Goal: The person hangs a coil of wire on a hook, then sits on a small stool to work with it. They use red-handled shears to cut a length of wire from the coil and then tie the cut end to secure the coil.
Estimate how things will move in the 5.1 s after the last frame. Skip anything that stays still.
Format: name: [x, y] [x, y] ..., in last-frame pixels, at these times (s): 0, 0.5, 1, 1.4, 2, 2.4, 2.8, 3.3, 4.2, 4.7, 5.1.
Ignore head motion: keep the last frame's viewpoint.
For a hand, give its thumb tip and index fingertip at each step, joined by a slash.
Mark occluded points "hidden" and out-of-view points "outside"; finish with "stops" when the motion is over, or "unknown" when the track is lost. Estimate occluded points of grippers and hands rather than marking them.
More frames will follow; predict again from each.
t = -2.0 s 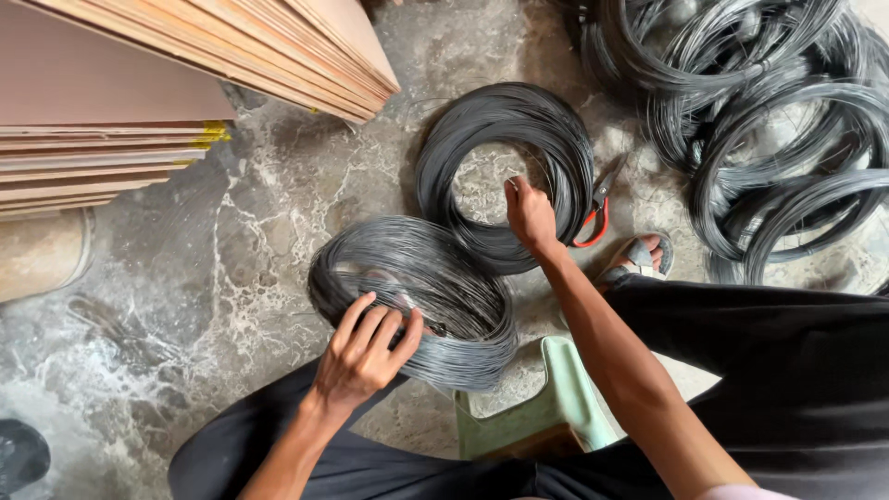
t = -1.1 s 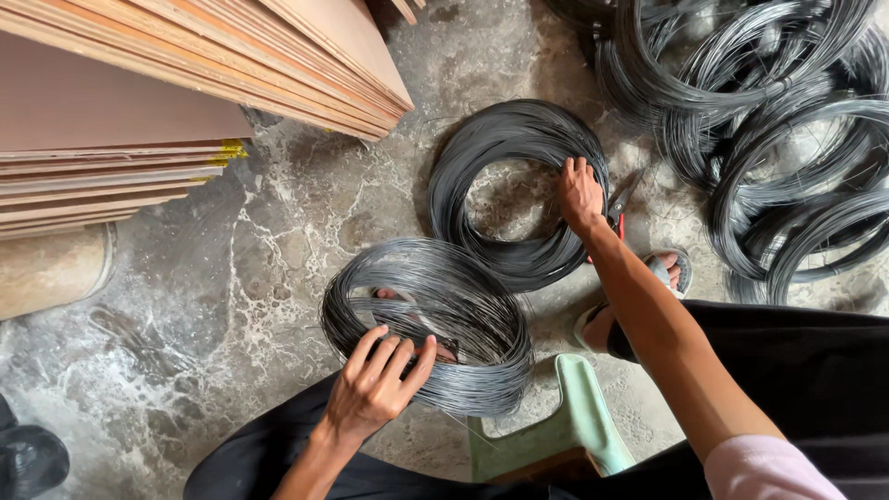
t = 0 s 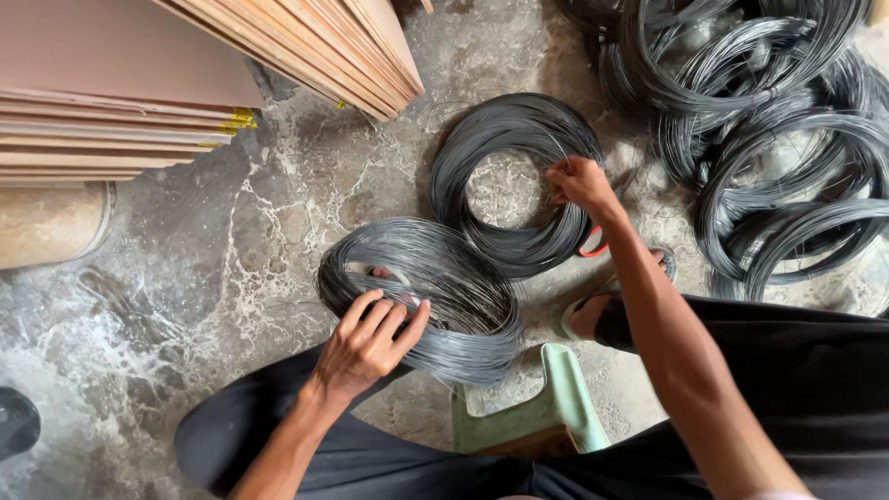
small coil of gray wire: [420, 299] [432, 303] [434, 298] [424, 265] [433, 303] [424, 357] [439, 351] [430, 326] [416, 284] [426, 354] [445, 359]
left hand: [407, 316]/[419, 310] [417, 314]/[416, 312] [433, 321]/[436, 312] [433, 290]/[441, 294] [436, 327]/[443, 325] [423, 361]/[439, 357] [423, 355]/[432, 346] [427, 348]/[429, 345] [403, 311]/[419, 309] [425, 359]/[431, 350] [420, 348]/[426, 344]
right hand: [548, 175]/[548, 173] [432, 336]/[424, 323] [509, 203]/[540, 146] [528, 182]/[537, 154] [524, 193]/[522, 189] [450, 314]/[446, 315] [437, 374]/[439, 377] [519, 222]/[545, 167] [540, 167]/[546, 164] [452, 319]/[448, 317] [443, 385]/[431, 376]

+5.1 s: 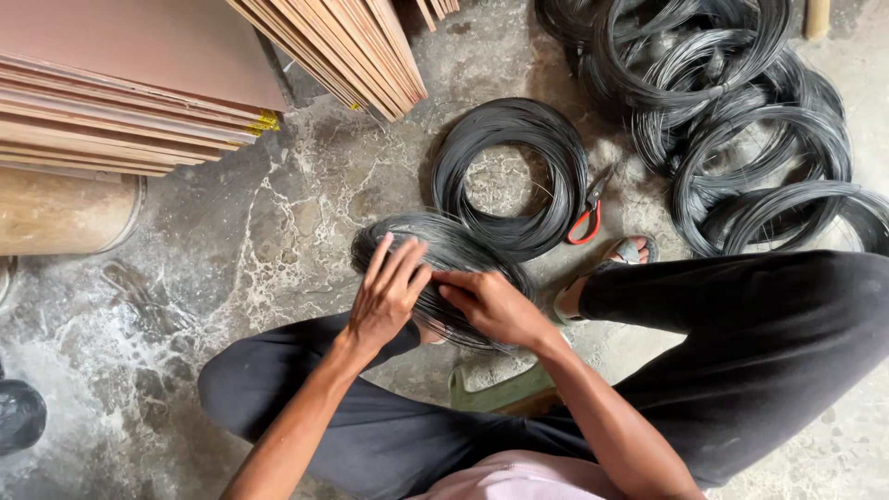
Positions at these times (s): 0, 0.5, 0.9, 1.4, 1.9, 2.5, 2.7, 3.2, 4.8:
small coil of gray wire: [442, 278] [427, 255] [422, 222] [425, 219] [417, 265] [431, 291] [422, 288] [410, 281] [163, 140]
left hand: [420, 274]/[426, 268] [425, 264]/[423, 266] [413, 234]/[422, 241] [428, 236]/[428, 240] [426, 257]/[438, 244] [425, 270]/[421, 271] [425, 274]/[418, 278] [425, 251]/[410, 249] unknown
right hand: [440, 291]/[430, 290] [509, 176]/[525, 130] [519, 162]/[521, 140] [504, 166]/[503, 168] [444, 260]/[441, 253] [523, 202]/[543, 172] [509, 204]/[516, 204] [436, 270]/[422, 262] unknown

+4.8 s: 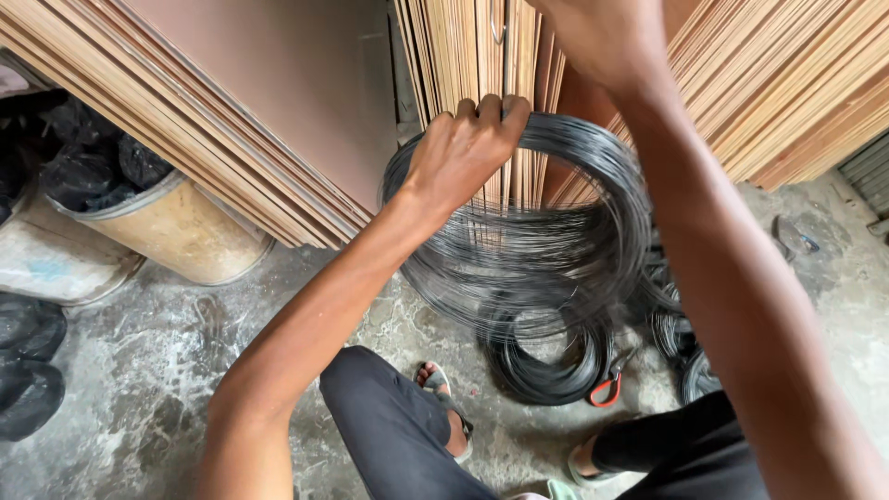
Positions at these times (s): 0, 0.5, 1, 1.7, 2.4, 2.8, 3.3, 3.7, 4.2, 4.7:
small coil of gray wire: [517, 226] [493, 200] [488, 183] [481, 157] [481, 160] [483, 166] [501, 155] [504, 143] [494, 136] [494, 136]
left hand: [479, 104]/[504, 107] [460, 91]/[477, 89] [461, 65]/[475, 46] [463, 26]/outside [459, 23]/[470, 0] [463, 46]/[473, 39] [477, 59]/[488, 25] [488, 77]/[487, 22] [493, 81]/outside [507, 92]/[467, 3]

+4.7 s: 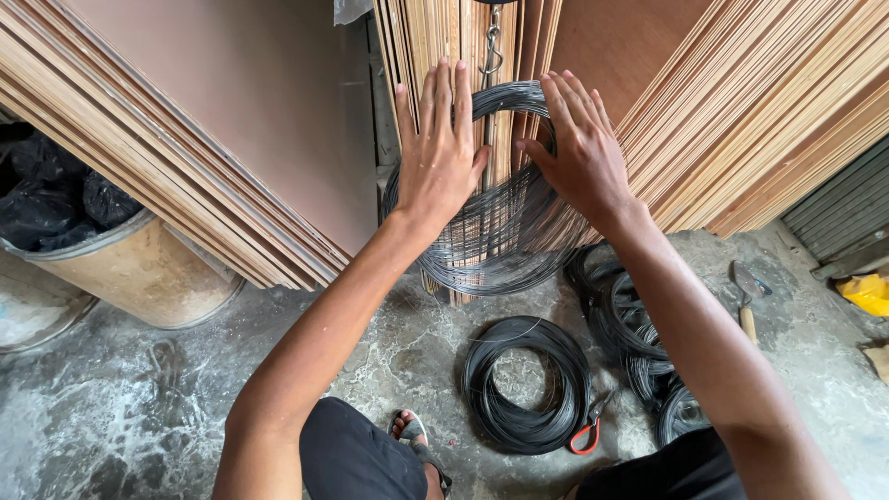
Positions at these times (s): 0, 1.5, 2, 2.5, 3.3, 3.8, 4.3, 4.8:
small coil of gray wire: [486, 190] [505, 213] [520, 249] [536, 290] [482, 343] [470, 365] [473, 364] [494, 357]
left hand: [496, 147]/[462, 69] [446, 113]/[469, 97] unknown
right hand: [519, 141]/[545, 77] [564, 203]/[550, 150] unknown

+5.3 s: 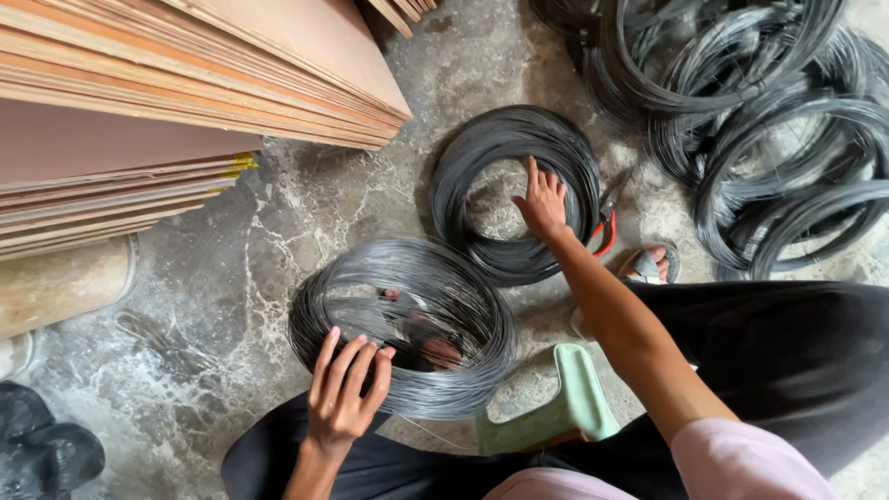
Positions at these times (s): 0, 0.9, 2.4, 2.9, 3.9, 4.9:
small coil of gray wire: [401, 326] [406, 404] [395, 432] [386, 311] [367, 299] [353, 269]
left hand: [391, 350]/[385, 357] [409, 388]/[397, 386] [347, 342]/[352, 326] [381, 305]/[364, 307] [400, 328]/[389, 322] [322, 316]/[318, 315]
right hand: [512, 198]/[533, 157] [413, 389]/[406, 381] [380, 446]/[390, 376] [367, 359]/[380, 341] [454, 314]/[407, 333] [398, 301]/[409, 299]

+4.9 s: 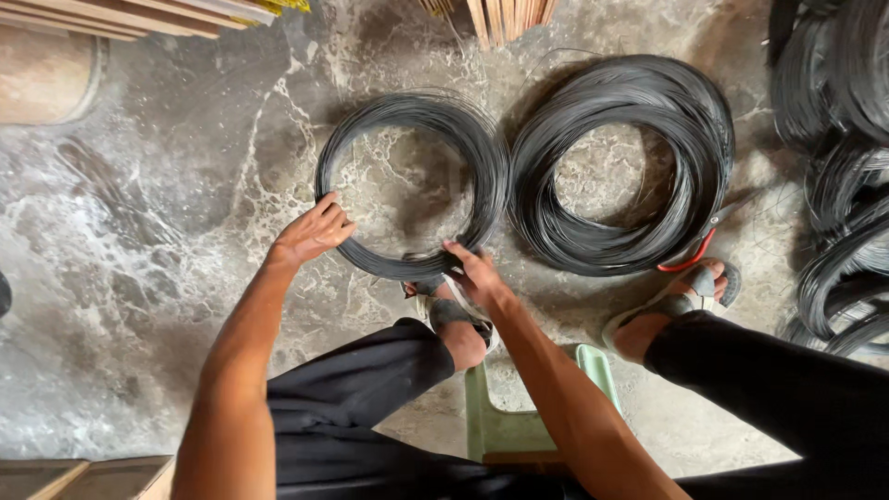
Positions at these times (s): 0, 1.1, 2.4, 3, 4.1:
left hand: [346, 226]/[342, 224] [350, 209]/[355, 186] [347, 199]/[355, 197] [412, 189]/[430, 187] [338, 184]/[343, 177]
right hand: [445, 240]/[452, 241] [568, 234]/[577, 218] [524, 266]/[517, 253] [570, 222]/[668, 218] [777, 199]/[772, 188]

